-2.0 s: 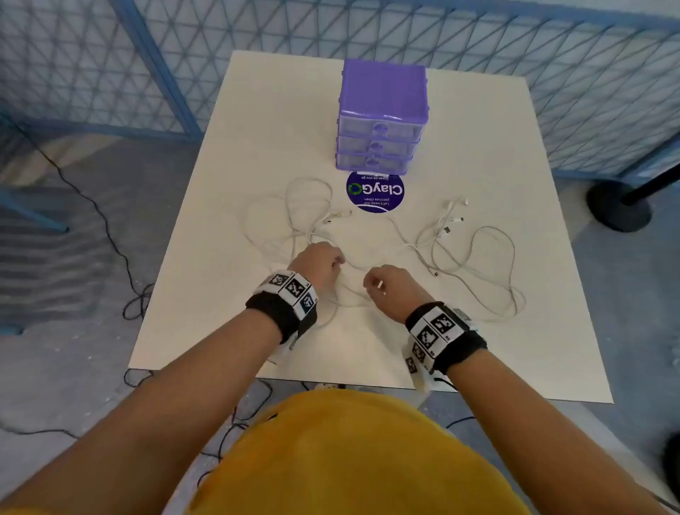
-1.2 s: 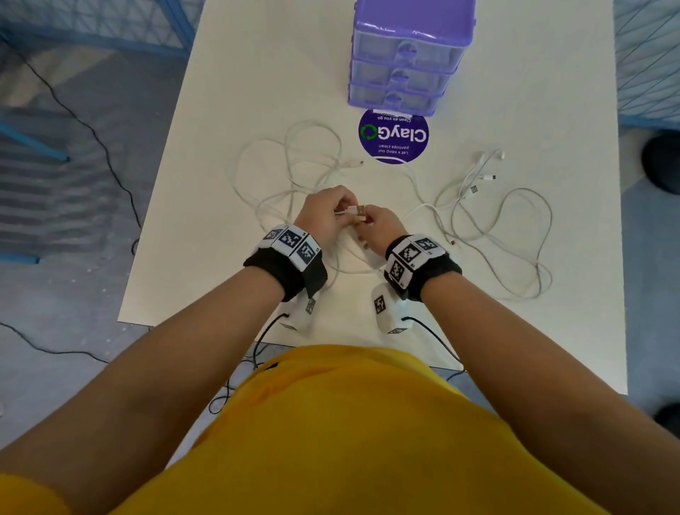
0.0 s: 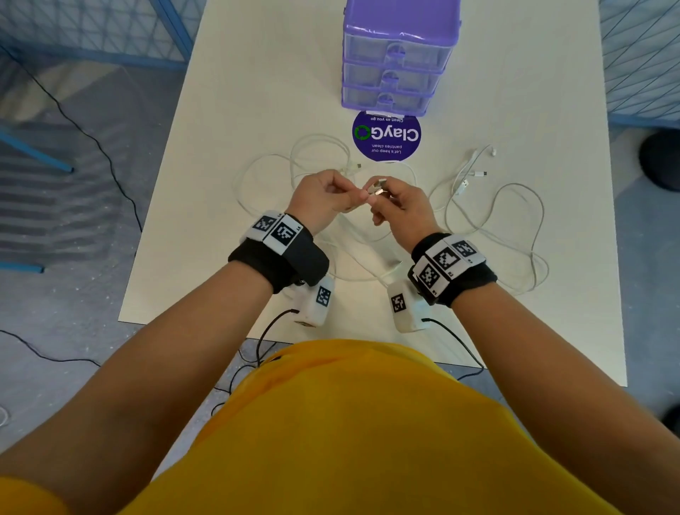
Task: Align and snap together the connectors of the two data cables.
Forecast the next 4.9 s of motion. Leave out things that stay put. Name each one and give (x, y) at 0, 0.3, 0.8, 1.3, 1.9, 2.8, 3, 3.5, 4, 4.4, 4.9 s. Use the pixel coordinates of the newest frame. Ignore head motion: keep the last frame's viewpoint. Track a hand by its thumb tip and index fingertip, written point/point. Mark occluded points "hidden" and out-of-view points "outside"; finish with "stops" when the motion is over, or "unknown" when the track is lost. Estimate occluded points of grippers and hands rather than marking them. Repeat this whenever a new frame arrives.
bunch of white data cables: (359, 210) (358, 206) (360, 210) (369, 203) (373, 201) (391, 191) (396, 198) (396, 225) (398, 215) (399, 216) (391, 229)
left hand: (363, 192)/(354, 191) (325, 195)/(341, 184) (339, 168)/(343, 168) (370, 185)/(369, 204) (377, 188)/(369, 200) (399, 178)/(386, 190) (399, 188)/(388, 197) (389, 176)/(391, 178) (414, 190)/(412, 228) (404, 189)/(390, 224) (373, 174)/(382, 192)
right hand: (369, 195)/(362, 186) (380, 194)/(374, 190) (381, 199)/(374, 193) (370, 187)/(370, 189) (448, 216)/(438, 213) (418, 200)/(396, 187) (428, 186)/(411, 169) (419, 201)/(413, 194) (407, 218)/(397, 218) (434, 193)/(426, 189) (432, 193)/(417, 203)

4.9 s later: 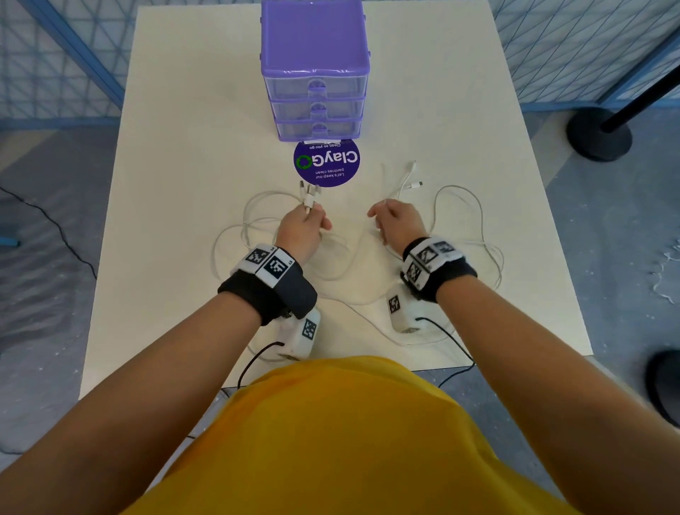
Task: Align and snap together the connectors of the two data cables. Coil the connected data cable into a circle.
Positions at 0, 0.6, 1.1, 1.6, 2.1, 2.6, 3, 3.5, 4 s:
bunch of white data cables: (345, 250) (344, 239) (347, 241) (335, 227) (320, 190) (347, 198) (348, 198) (360, 160) (352, 168)
left hand: (317, 201)/(328, 218) (341, 212)/(338, 213) (353, 223)/(356, 230) (327, 185)/(334, 197) (242, 131)/(248, 141) (268, 203)/(295, 235) (310, 208)/(276, 202) (335, 156)/(321, 179) (326, 155)/(320, 110)
right hand: (377, 209)/(365, 220) (359, 228)/(359, 219) (361, 204)/(353, 203) (318, 233)/(321, 230) (337, 200)/(346, 215) (388, 185)/(386, 203) (382, 186)/(385, 201) (379, 173)/(380, 190) (380, 191)/(383, 205)

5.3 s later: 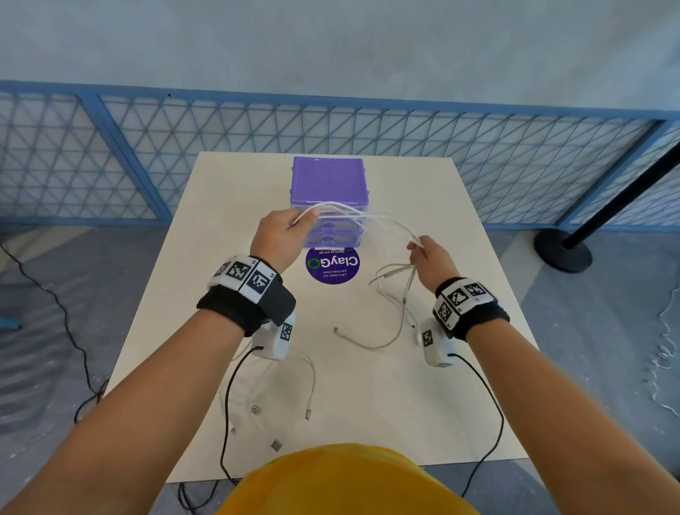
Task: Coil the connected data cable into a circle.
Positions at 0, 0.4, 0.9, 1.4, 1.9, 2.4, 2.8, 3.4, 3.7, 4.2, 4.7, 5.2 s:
bunch of white data cables: (359, 214) (362, 229) (361, 240) (367, 223) (347, 251) (347, 243) (350, 238) (355, 235) (355, 238) (352, 233) (364, 240) (359, 242)
left hand: (314, 206)/(301, 235) (365, 225)/(350, 249) (322, 239)/(323, 256) (330, 242)/(326, 262) (337, 252)/(337, 268) (327, 240)/(333, 249) (328, 234)/(342, 245) (347, 235)/(345, 255) (341, 237)/(354, 247) (342, 225)/(356, 240) (357, 228)/(354, 246) (358, 252)/(365, 250)
right hand: (416, 249)/(408, 248) (366, 231)/(356, 226) (399, 253)/(386, 240) (402, 218)/(404, 225) (355, 248)/(354, 249) (365, 248)/(358, 239) (370, 233)/(370, 237) (373, 227)/(374, 233) (374, 230)/(373, 236) (380, 243)/(355, 217) (375, 230)/(373, 232) (365, 234)/(363, 237)

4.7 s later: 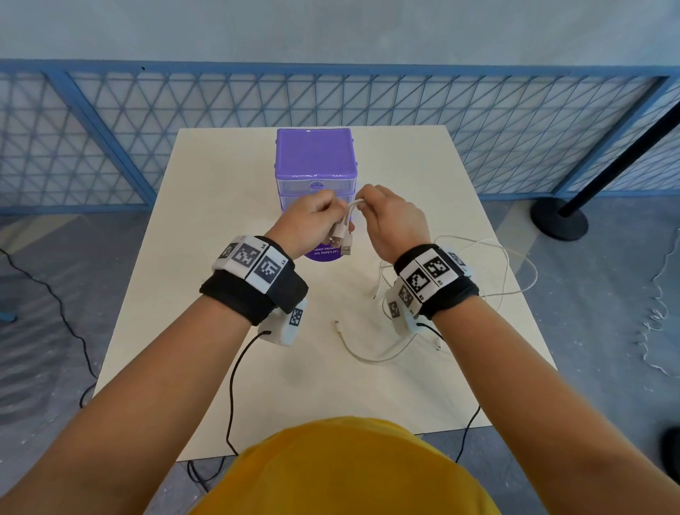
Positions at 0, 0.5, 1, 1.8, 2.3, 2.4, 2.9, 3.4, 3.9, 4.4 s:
bunch of white data cables: (351, 212) (345, 215) (337, 224) (344, 205) (339, 213) (332, 214) (307, 235) (326, 227) (326, 233) (336, 228)
left hand: (343, 200)/(340, 219) (345, 225)/(352, 223) (341, 196)/(348, 225) (330, 183)/(363, 199) (329, 194)/(359, 201) (314, 194)/(338, 202) (271, 185)/(292, 197) (320, 184)/(341, 228) (355, 218)/(352, 229) (345, 204)/(361, 211)
right hand: (362, 201)/(360, 204) (352, 206)/(350, 209) (345, 203)/(348, 214) (356, 193)/(341, 212) (340, 209)/(338, 223) (334, 220)/(337, 216) (338, 249)/(346, 265) (331, 204)/(334, 205) (335, 205)/(342, 219) (351, 202)/(343, 213)

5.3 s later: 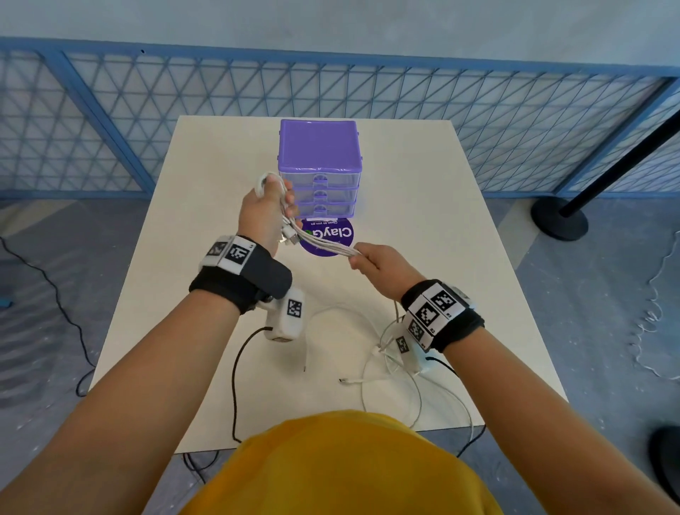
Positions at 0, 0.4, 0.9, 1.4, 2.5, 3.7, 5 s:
bunch of white data cables: (295, 227) (333, 236) (339, 228) (335, 224) (325, 247) (329, 228) (288, 219)
left hand: (270, 175)/(289, 189) (331, 197)/(348, 242) (344, 215)/(362, 230) (337, 202)/(363, 204) (332, 204)/(343, 233) (331, 250)/(346, 233) (303, 212)/(295, 192)
right hand: (351, 256)/(355, 268) (351, 209)/(349, 219) (366, 205)/(360, 233) (357, 212)/(344, 248) (341, 228)/(341, 233) (351, 222)/(343, 249) (335, 265)/(339, 273)

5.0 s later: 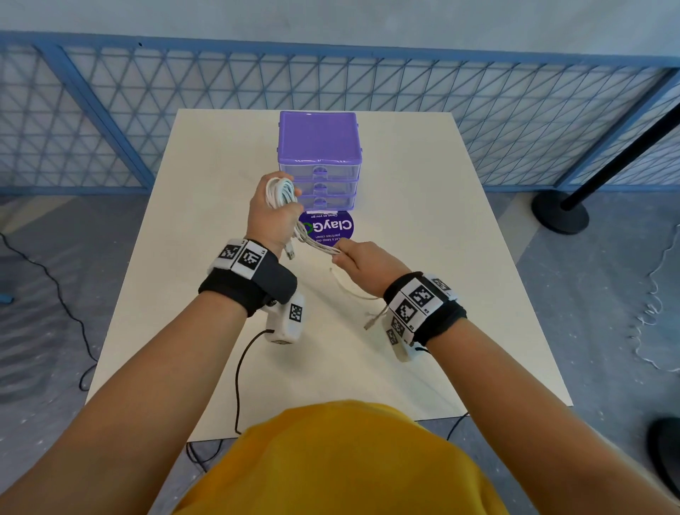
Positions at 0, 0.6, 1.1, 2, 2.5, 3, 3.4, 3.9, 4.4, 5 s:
bunch of white data cables: (288, 210) (327, 236) (322, 240) (327, 231) (330, 237) (330, 249) (325, 238) (330, 251) stops
left hand: (303, 203)/(294, 183) (348, 259)/(352, 237) (323, 251)/(347, 232) (333, 211)/(347, 219) (345, 226)/(354, 219) (332, 216)/(342, 228) (328, 202)/(334, 211) (345, 242)/(352, 228) (344, 246)/(350, 232) (343, 247)/(353, 233)
right hand: (335, 255)/(340, 264) (338, 222)/(342, 223) (351, 220)/(355, 225) (353, 218)/(345, 235) (341, 239)/(339, 236) (339, 253)/(336, 239) (341, 233)/(332, 233) (343, 214)/(334, 212) (357, 213)/(348, 214) (373, 214)/(355, 210)

